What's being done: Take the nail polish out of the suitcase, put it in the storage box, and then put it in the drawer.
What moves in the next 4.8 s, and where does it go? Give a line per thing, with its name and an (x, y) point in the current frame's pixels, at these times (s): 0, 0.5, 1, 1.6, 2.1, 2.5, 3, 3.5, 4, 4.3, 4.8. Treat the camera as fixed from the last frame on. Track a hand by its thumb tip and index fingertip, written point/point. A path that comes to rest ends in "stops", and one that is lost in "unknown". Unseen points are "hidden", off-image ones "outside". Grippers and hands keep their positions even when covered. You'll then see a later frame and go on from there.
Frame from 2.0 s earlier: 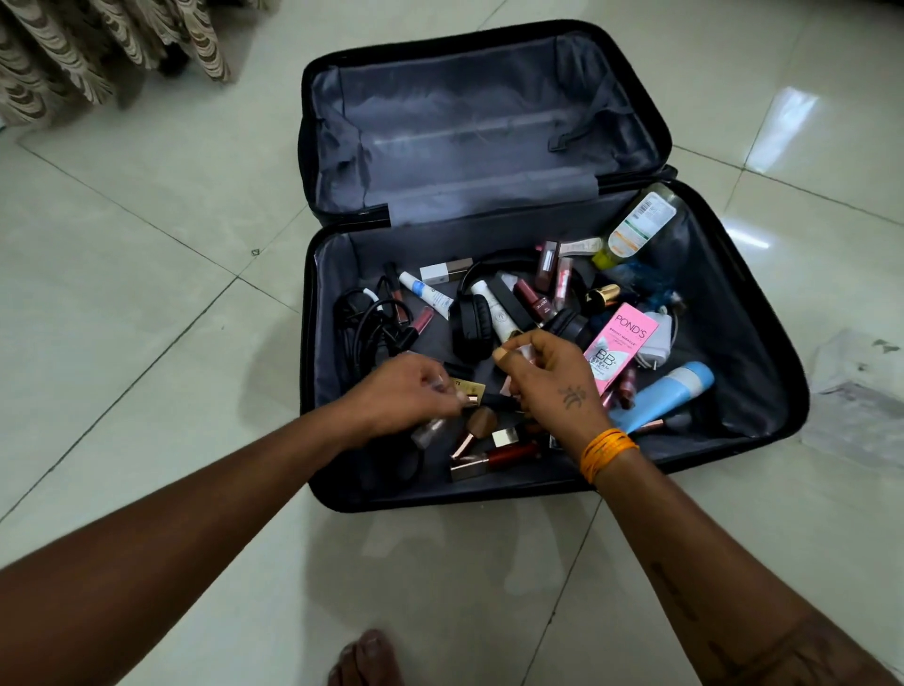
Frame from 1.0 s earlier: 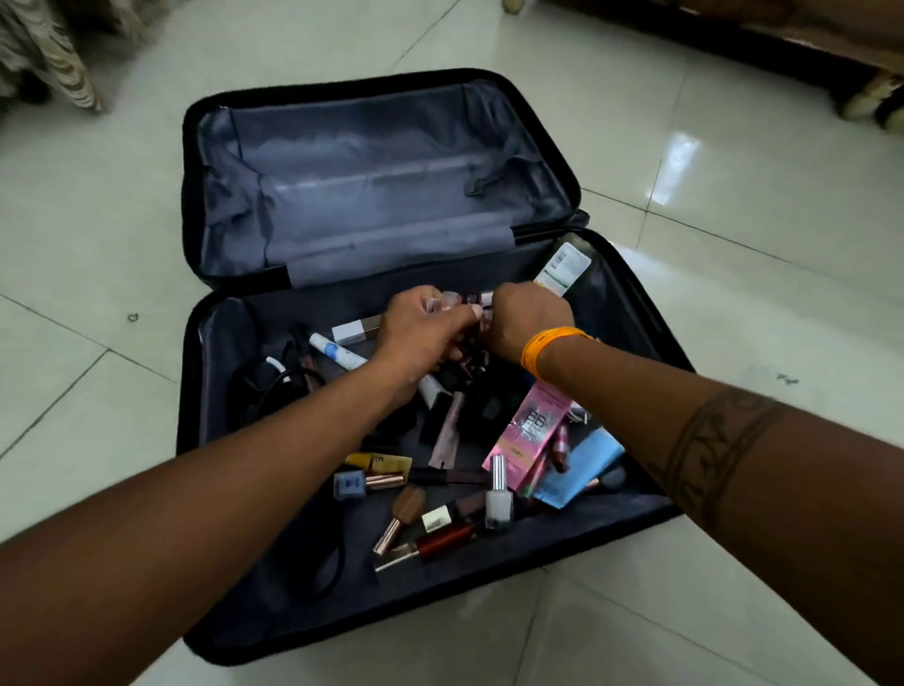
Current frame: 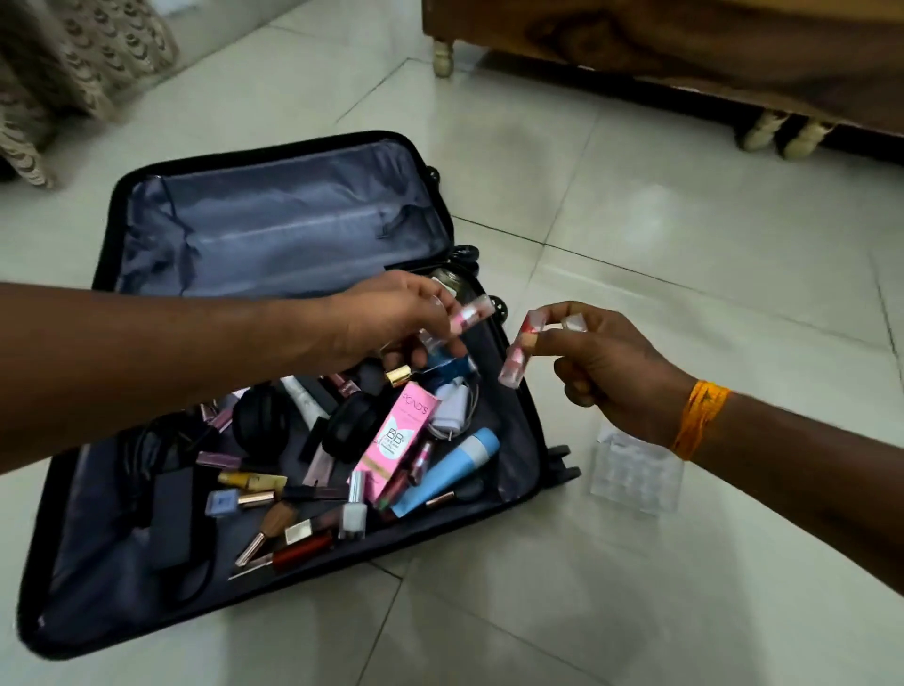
clear pink cosmetic tube: (470, 314) (613, 361) (662, 385) (641, 424) hidden hidden hidden hidden (679, 390) (697, 397) (676, 378)
clear red cosmetic tube: (521, 349) (657, 420) (674, 439) (664, 434) (668, 442) (670, 438) (676, 443) (676, 444) (673, 442) (676, 443) (682, 439)
clear pale pink cosmetic tube: (568, 324) (713, 418) (719, 451) (696, 447) (707, 457) (699, 453) (699, 462) (709, 466) (705, 463) (703, 464) (710, 457)
clear cosmetic tube with green end: hidden hidden hidden (602, 415) (615, 405) (626, 398) hidden hidden hidden hidden (643, 369)
left hand: (446, 332)/(452, 326) (596, 379)/(594, 373) (646, 385)/(660, 386) (619, 408)/(615, 422) (646, 408)/(641, 398) (646, 402)/(633, 405) (642, 419)/(644, 407) (668, 404)/(645, 400) (668, 398)/(641, 398) (693, 406)/(683, 378) (673, 387)/(665, 369)
right hand: (524, 345)/(529, 328) (669, 412)/(678, 401) (677, 433)/(694, 416) (660, 431)/(676, 410) (673, 448)/(677, 428) (673, 438)/(683, 432) (670, 448)/(684, 442) (673, 452)/(687, 447) (668, 451)/(683, 444) (672, 451)/(687, 443) (681, 444)/(691, 437)

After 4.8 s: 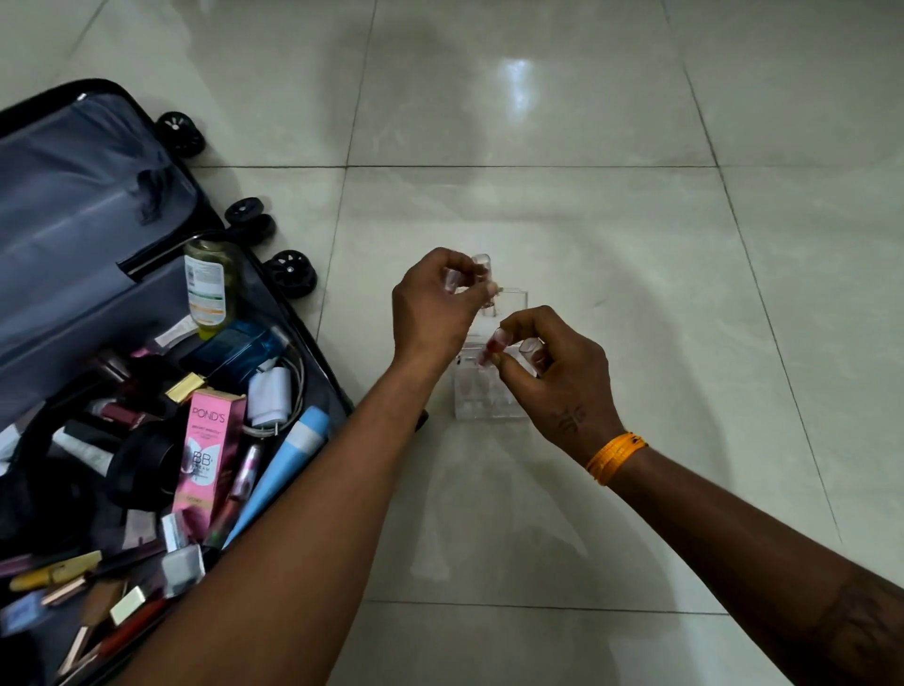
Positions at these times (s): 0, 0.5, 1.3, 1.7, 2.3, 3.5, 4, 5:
clear pink cosmetic tube: (483, 279) (457, 337) (457, 365) stops
clear red cosmetic tube: (494, 347) (487, 352) (476, 364) stops
clear pale pink cosmetic tube: (533, 352) (522, 355) (543, 384) (526, 370) (502, 340) (495, 362) stops
clear cosmetic tube with green end: (453, 280) (430, 344) (433, 365) (436, 367) (450, 369) (448, 367) (514, 361) hidden
left hand: (490, 288)/(476, 271) (467, 351)/(457, 341) (422, 346)/(441, 344) (434, 363)/(445, 369) (451, 375)/(454, 360) (447, 362)/(432, 365) (476, 402)/(451, 364) (478, 390)/(450, 325)
right hand: (503, 349)/(508, 339) (503, 361)/(492, 338) (540, 355)/(529, 362) (526, 350)/(525, 346) (503, 347)/(509, 325) (504, 360)/(506, 355) (515, 362)/(535, 336) (501, 351)/(500, 321)

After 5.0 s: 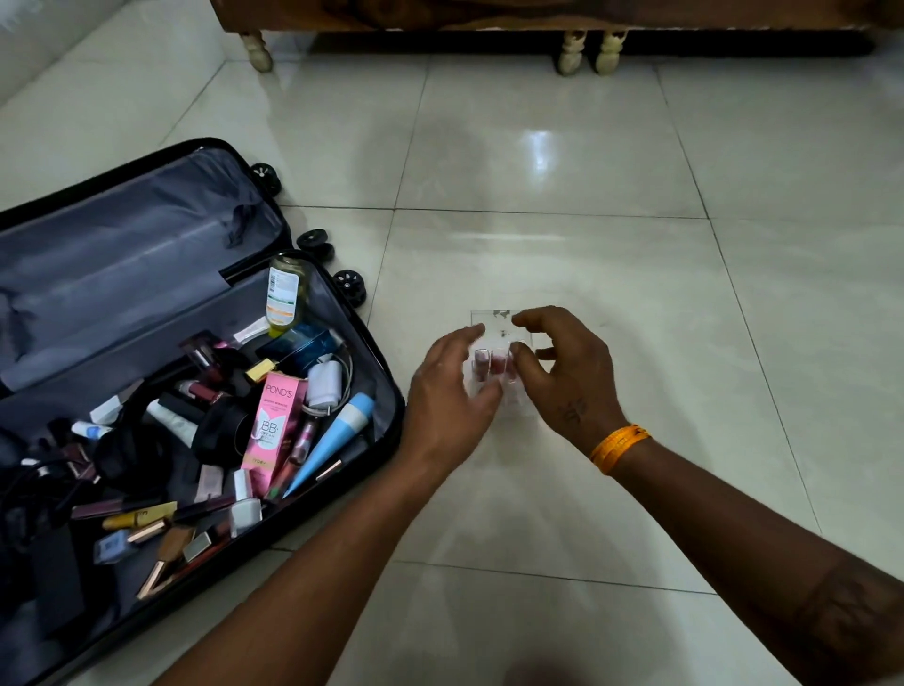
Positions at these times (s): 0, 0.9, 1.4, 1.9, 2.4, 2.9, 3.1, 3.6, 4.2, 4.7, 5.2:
clear whitish-pink cosmetic tube: hidden hidden hidden hidden hidden (292, 337) (298, 373) (315, 404) (304, 417) (269, 387) (397, 273)
shiny pink cosmetic tube: (304, 440) (304, 440) (304, 440) (304, 440) hidden hidden hidden (220, 457) (227, 440) (233, 426) (338, 296)
coral cosmetic tube with green end: (282, 478) (282, 478) (282, 478) (282, 478) (282, 478) (282, 478) (282, 478) (282, 478) (271, 451) (261, 427) (382, 316)
left hand: (501, 372)/(480, 320) (232, 336)/(234, 319) (261, 347)/(263, 340) (231, 387)/(236, 381) (306, 425)/(295, 415) (294, 442)/(294, 401) (299, 454)/(289, 397) (234, 432)/(247, 417) (270, 483)/(262, 476) (264, 442)/(254, 426) (382, 323)/(384, 306)
right hand: (519, 342)/(519, 319) (258, 304)/(241, 300) (306, 358)/(311, 331) (315, 351)/(305, 320) (309, 348)/(304, 315) (294, 348)/(301, 325) (303, 363)/(287, 360) (294, 378)/(288, 383) (305, 397)/(287, 405) (273, 392)/(258, 376) (421, 283)/(410, 266)

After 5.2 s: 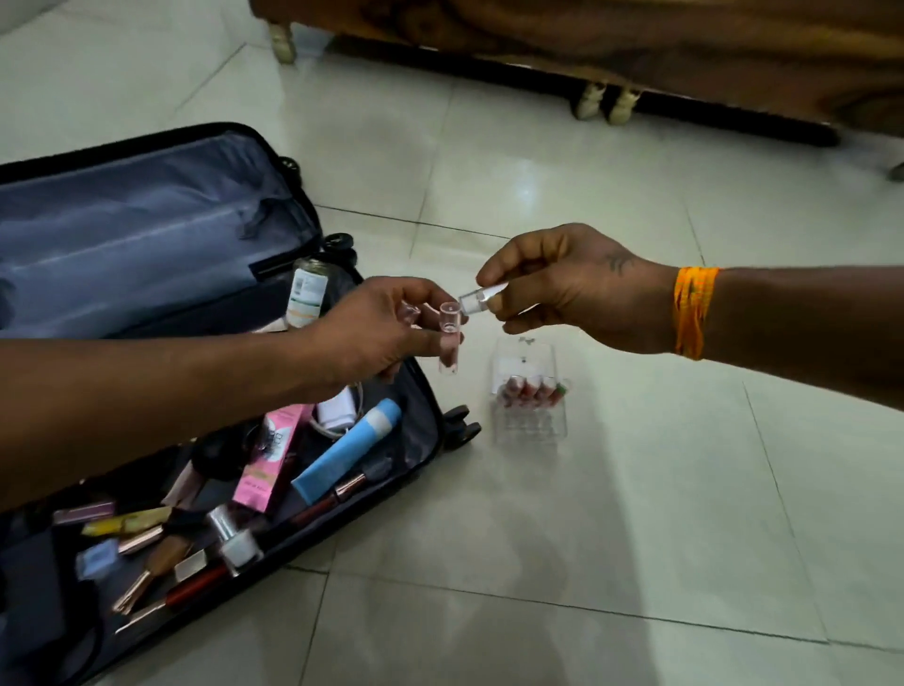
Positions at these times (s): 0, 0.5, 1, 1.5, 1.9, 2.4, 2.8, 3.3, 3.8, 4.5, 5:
clear whitish-pink cosmetic tube: (482, 298) (590, 390) (592, 404) (575, 405) (566, 401) stops
shiny pink cosmetic tube: (410, 313) hidden hidden hidden hidden (533, 411) (533, 400) (552, 409) (539, 404) (531, 402) (531, 402)
coral cosmetic tube with green end: (449, 337) (519, 367) (534, 411) (543, 394) (553, 402) stops
left hand: (455, 345)/(453, 327) (521, 355)/(539, 339) (540, 418)/(537, 407) (555, 393)/(543, 387) (567, 396)/(555, 371) (543, 342)/(539, 309) (498, 353)/(506, 361) (511, 429)/(506, 414) (510, 431)/(505, 405) (513, 433)/(505, 392) (519, 428)/(507, 384)
right hand: (501, 310)/(489, 292) (598, 405)/(597, 382) (594, 415)/(615, 401) (576, 415)/(587, 402) (582, 419)/(588, 404) (538, 404)/(544, 400) (539, 404)/(543, 395) (561, 409)/(574, 390) (551, 412)/(555, 392) (575, 374)/(578, 373) (554, 350)/(553, 360)

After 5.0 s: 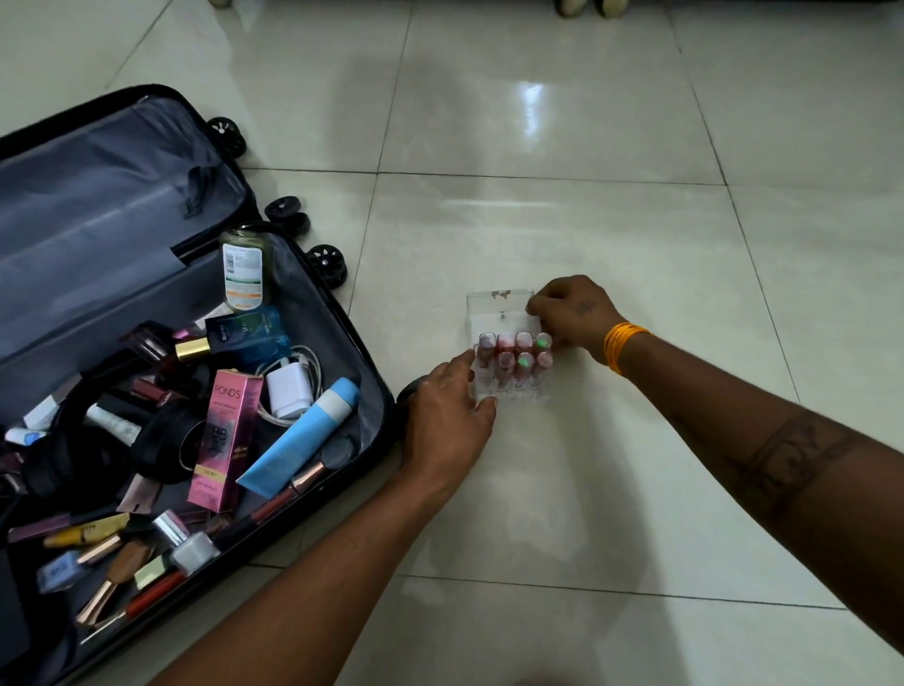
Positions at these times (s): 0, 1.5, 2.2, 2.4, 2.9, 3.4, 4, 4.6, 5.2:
clear plastic storage box with lid: (508, 354) (514, 350) (513, 351) (518, 334) (495, 113) hidden hidden hidden hidden
left hand: (491, 398)/(475, 348) (482, 387)/(479, 358) (489, 359)/(483, 361) (505, 339)/(488, 345) (462, 143)/(443, 166) unknown
right hand: (530, 302)/(532, 314) (553, 361)/(547, 296) (538, 355)/(535, 367) (548, 340)/(553, 348) (523, 150)/(528, 186) unknown

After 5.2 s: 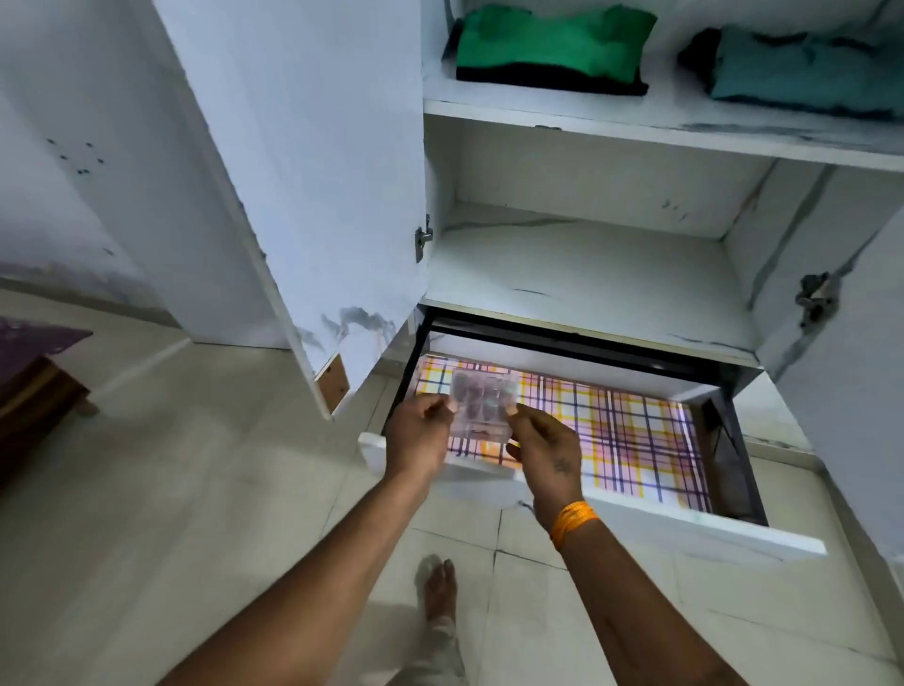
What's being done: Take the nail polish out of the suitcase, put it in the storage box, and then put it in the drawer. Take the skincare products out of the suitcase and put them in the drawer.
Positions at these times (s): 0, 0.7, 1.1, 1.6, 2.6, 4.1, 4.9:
clear plastic storage box with lid: (483, 405) (459, 346) (451, 343) (477, 316) hidden hidden hidden
left hand: (452, 401)/(462, 403) (441, 346)/(442, 348) (435, 348)/(435, 337) (476, 306)/(473, 298) unknown
right hand: (511, 411)/(505, 412) (469, 356)/(466, 362) (463, 356)/(465, 359) (513, 313)/(507, 312) outside outside outside

